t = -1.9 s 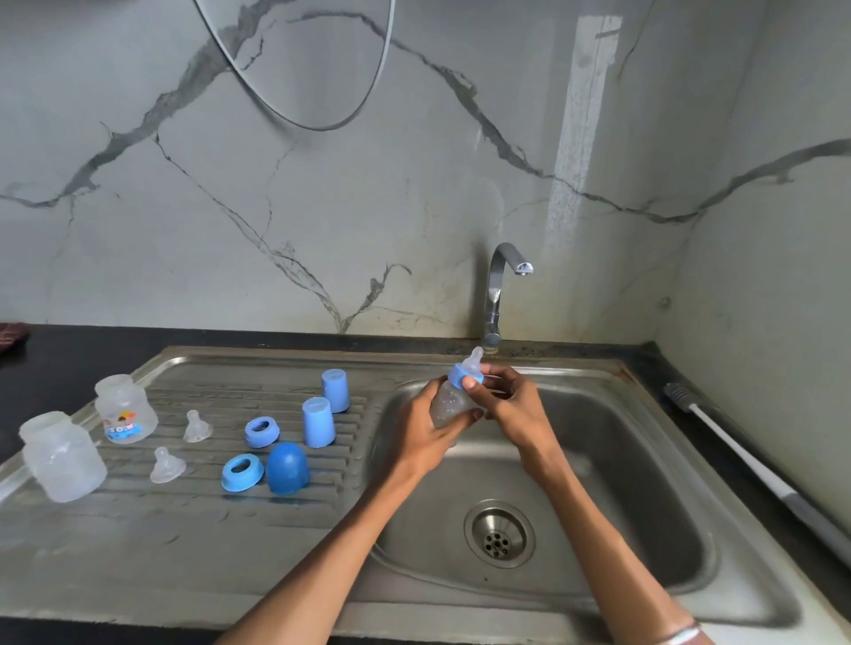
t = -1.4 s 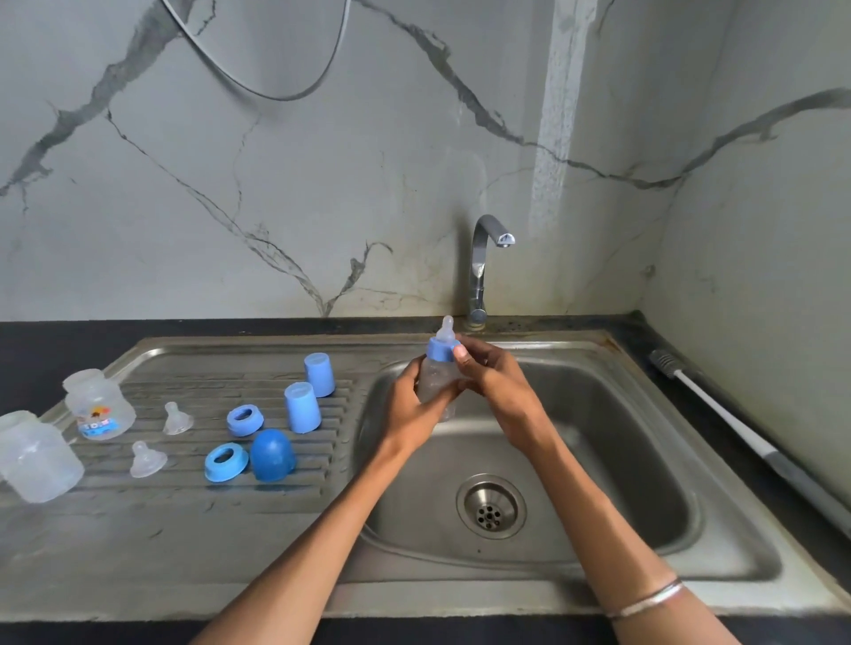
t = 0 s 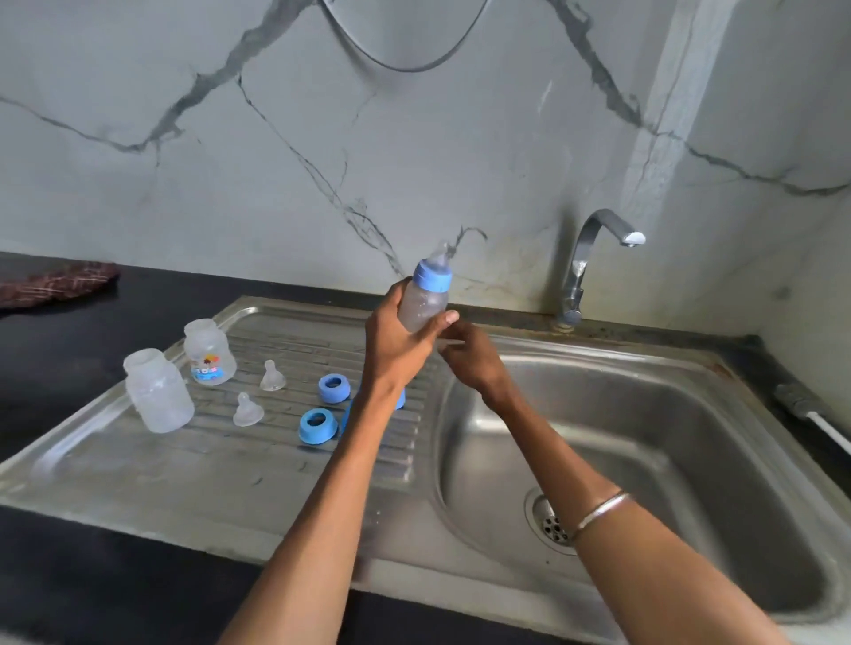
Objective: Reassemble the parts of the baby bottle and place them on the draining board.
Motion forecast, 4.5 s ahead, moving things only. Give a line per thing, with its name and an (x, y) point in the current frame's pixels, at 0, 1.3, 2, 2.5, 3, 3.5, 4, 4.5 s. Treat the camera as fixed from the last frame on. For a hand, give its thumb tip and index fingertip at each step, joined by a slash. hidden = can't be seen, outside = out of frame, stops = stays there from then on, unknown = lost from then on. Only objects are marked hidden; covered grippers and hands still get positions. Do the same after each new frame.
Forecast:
clear baby bottle with blue collar and teat: (424, 298) (512, 361) (519, 371) (521, 366) (523, 365) (452, 325) (287, 302) (278, 310)
light blue cylindrical cap: hidden (589, 322) (572, 338) (572, 336) (563, 332) (481, 280) (270, 255) (269, 268)
left hand: (452, 313)/(426, 290) (534, 388)/(520, 353) (536, 391)/(525, 354) (537, 386)/(524, 348) (538, 384)/(523, 342) (482, 347)/(454, 328) (305, 299)/(286, 290) (296, 311)/(275, 300)
right hand: (443, 350)/(433, 330) (579, 323)/(583, 316) (560, 339)/(568, 327) (547, 334)/(566, 341) (531, 340)/(563, 349) (519, 296)/(505, 300) (425, 295)/(419, 307) (408, 315)/(424, 337)

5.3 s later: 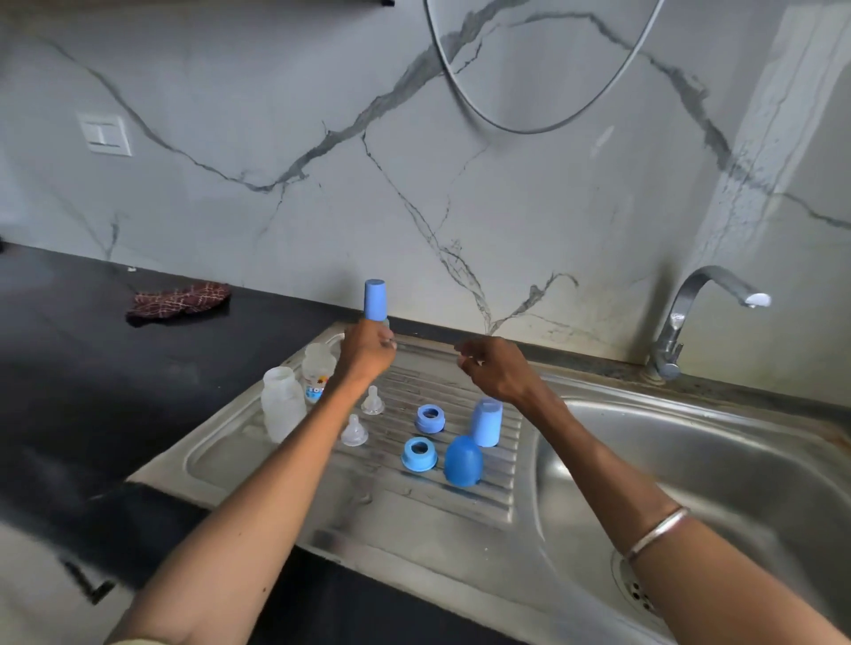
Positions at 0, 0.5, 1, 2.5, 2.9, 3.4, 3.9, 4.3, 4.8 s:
periwinkle blue screw ring: (431, 419) (426, 421) (437, 381) (629, 429) (629, 427) (619, 429) (614, 424) (630, 425) (622, 426)
clear silicone teat: (372, 402) (384, 388) (397, 374) (610, 426) hidden hidden hidden hidden hidden
left hand: (382, 346)/(388, 345) (377, 405)/(369, 390) (397, 387)/(400, 382) (614, 423)/(615, 407) (612, 418)/(624, 409) (621, 432)/(632, 422) (618, 444)/(628, 420) (638, 444)/(644, 414) (624, 447)/(636, 416)
right hand: (460, 357)/(458, 349) (424, 416)/(418, 400) (429, 390)/(434, 366) (628, 435)/(642, 421) (643, 435)/(636, 429) (640, 433)/(627, 422) (637, 428)/(630, 413) (648, 429)/(641, 417) (642, 428)/(633, 416)

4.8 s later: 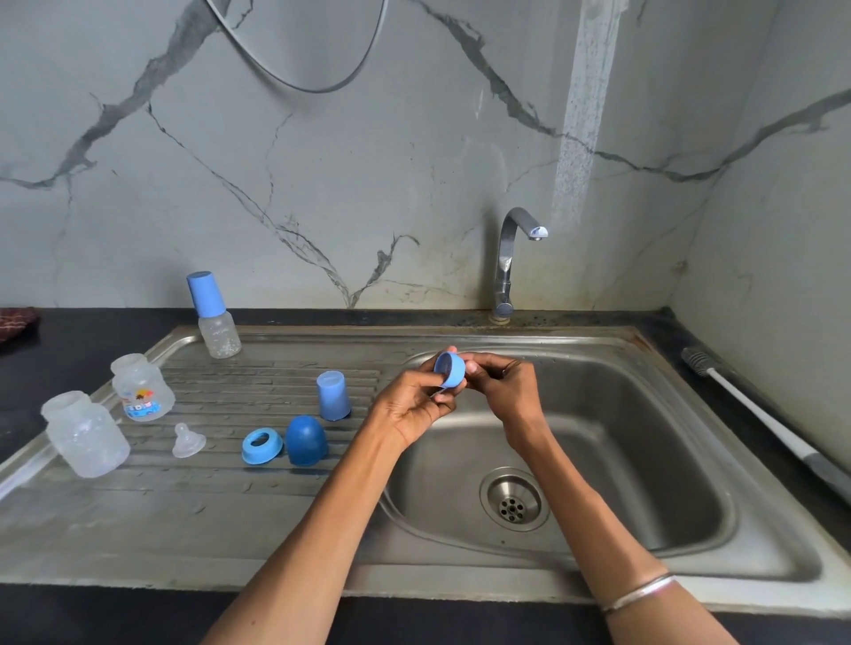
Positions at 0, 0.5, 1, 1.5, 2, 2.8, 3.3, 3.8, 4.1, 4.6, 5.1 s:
periwinkle blue screw ring: (449, 370) (454, 371) (456, 371) (454, 373) (448, 383) (448, 370) (438, 378) (435, 382) (435, 375) (443, 380) (444, 370)
right hand: (466, 367)/(457, 358) (470, 368)/(458, 360) (469, 372)/(463, 366) (469, 374)/(462, 367) (463, 376)/(455, 368) (460, 369)/(457, 363) (453, 370)/(451, 368) (450, 373)/(445, 374) (450, 370)/(447, 362) (455, 377)/(449, 365) (461, 366)/(454, 354)

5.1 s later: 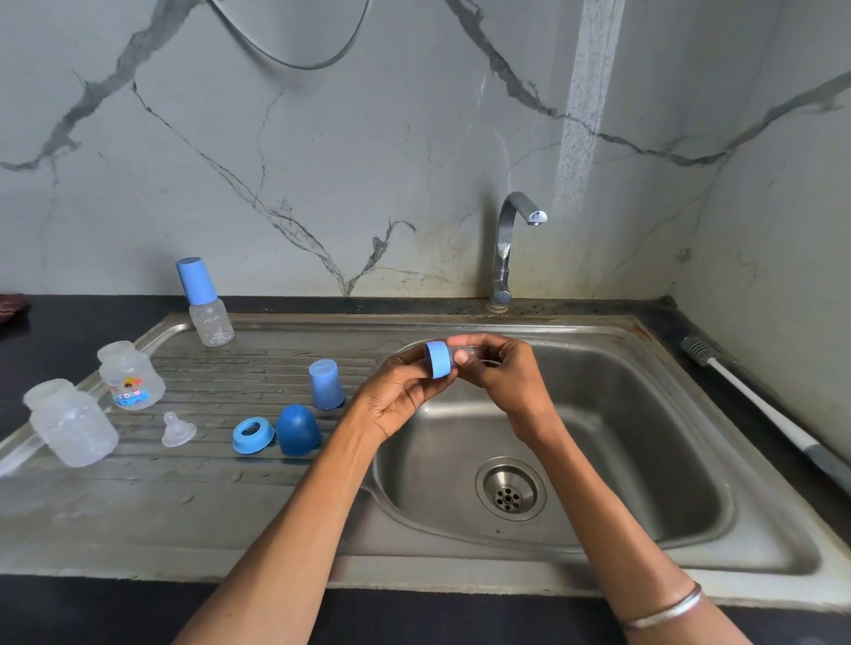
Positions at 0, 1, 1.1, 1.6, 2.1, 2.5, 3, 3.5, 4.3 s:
small baby bottle with cartoon print: (130, 376) (130, 376) (130, 376) (130, 376) (138, 380) (158, 340) (371, 325) (474, 375) (467, 372)
periwinkle blue screw ring: (439, 359) (445, 363) (441, 360) (305, 342) (216, 347) (236, 342) (404, 303) (500, 362) (489, 357)
clear silicone teat: (464, 355) (466, 366) (463, 364) (328, 337) (240, 338) (260, 332) (429, 296) (525, 349) (510, 344)
left hand: (443, 375)/(458, 354) (442, 373)/(449, 355) (433, 370)/(443, 355) (164, 337)/(190, 314) (130, 377)/(108, 356) (163, 343)/(147, 324) (383, 348)/(382, 312) (498, 392)/(488, 348) (498, 387)/(479, 344)
right hand: (456, 355)/(449, 343) (429, 375)/(434, 347) (423, 371)/(432, 345) (296, 343)/(299, 322) (211, 354)/(224, 326) (229, 348)/(248, 316) (405, 309)/(412, 290) (497, 335)/(510, 367) (480, 351)/(495, 346)

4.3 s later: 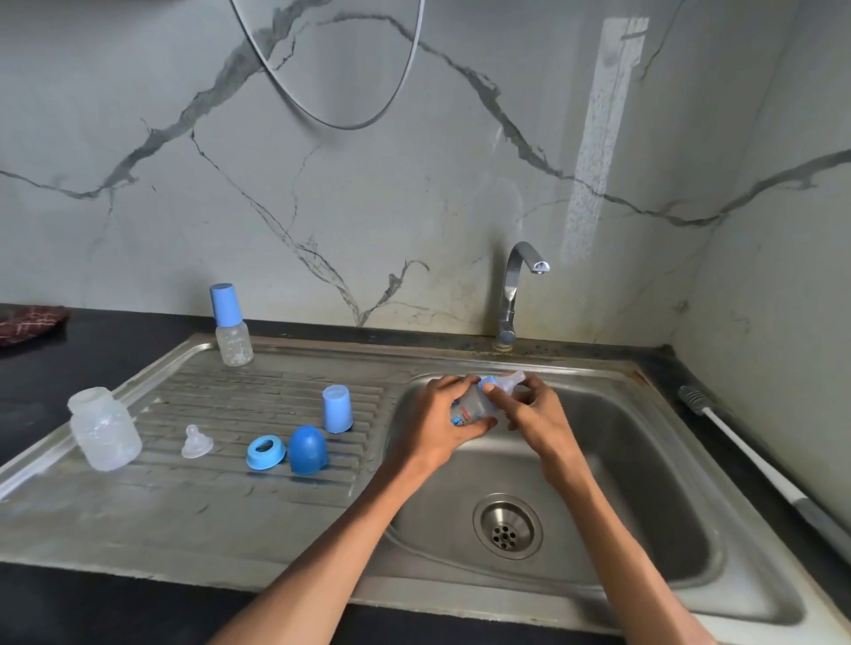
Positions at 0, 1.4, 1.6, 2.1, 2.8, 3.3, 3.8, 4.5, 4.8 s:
light blue cylindrical cap: (338, 408) (338, 408) (337, 402) (405, 336) (483, 370) (474, 371) (468, 368) (464, 354) (470, 357)
small baby bottle with cartoon print: (469, 406) (318, 373) (280, 379) (318, 381) (438, 397) (433, 396) (425, 394) (430, 393) (437, 398)
periwinkle blue screw ring: (491, 392) (331, 346) (292, 354) (335, 360) (458, 384) (451, 384) (444, 381) (448, 375) (454, 379)
clear silicone teat: (511, 382) (339, 327) (302, 336) (349, 344) hidden hidden hidden hidden hidden
left hand: (497, 421)/(482, 380) (345, 367)/(331, 349) (309, 377)/(295, 351) (346, 386)/(329, 361) (460, 411)/(449, 376) (453, 409)/(443, 378) (449, 405)/(434, 372) (458, 402)/(444, 376) (460, 409)/(448, 379)
right hand: (483, 386)/(497, 383) (345, 408)/(354, 372) (321, 426)/(330, 385) (403, 332)/(415, 316) (481, 364)/(488, 355) (476, 363)/(478, 371) (452, 366)/(473, 382) (451, 370)/(470, 363) (442, 366)/(469, 376)

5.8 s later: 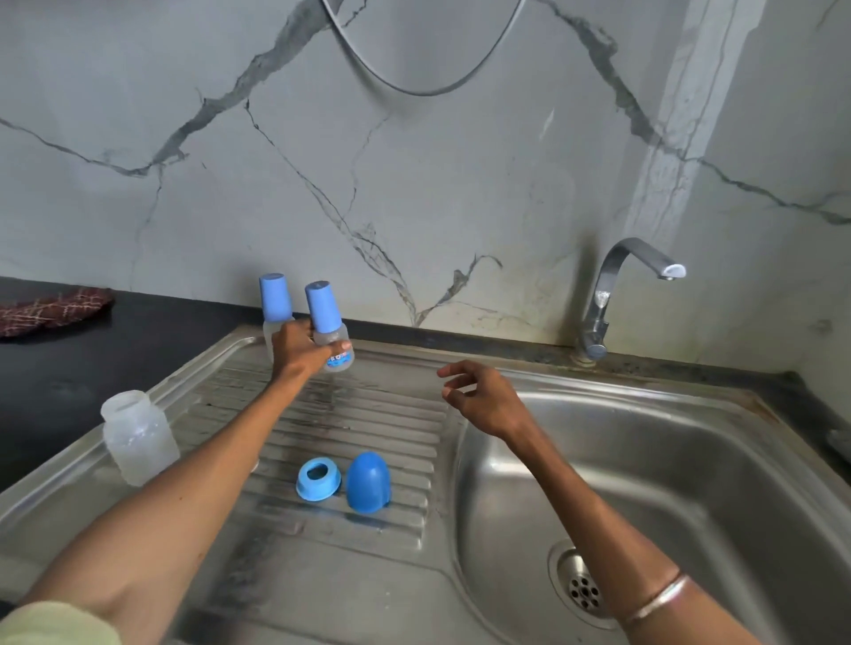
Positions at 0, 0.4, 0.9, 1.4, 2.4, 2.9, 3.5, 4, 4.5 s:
clear silicone teat: hidden hidden hidden hidden (439, 415) (541, 425) (594, 440) hidden hidden
turquoise screw ring: (318, 479) (318, 479) (318, 479) (318, 479) (475, 407) (574, 430) (575, 436) (560, 452) (570, 449)
left hand: (348, 347)/(330, 337) (352, 355)/(336, 338) (344, 359)/(307, 337) (265, 436)/(254, 410) (461, 451)/(445, 409) (561, 451)/(559, 422) (559, 430)/(562, 410) (560, 435)/(573, 435) (568, 435)/(592, 442)
right hand: (445, 389)/(440, 372) (442, 395)/(436, 381) (421, 394)/(411, 379) (295, 476)/(307, 436) (460, 424)/(482, 392) (560, 442)/(583, 417) (576, 451)/(573, 431) (572, 457)/(563, 432) (583, 444)/(570, 425)

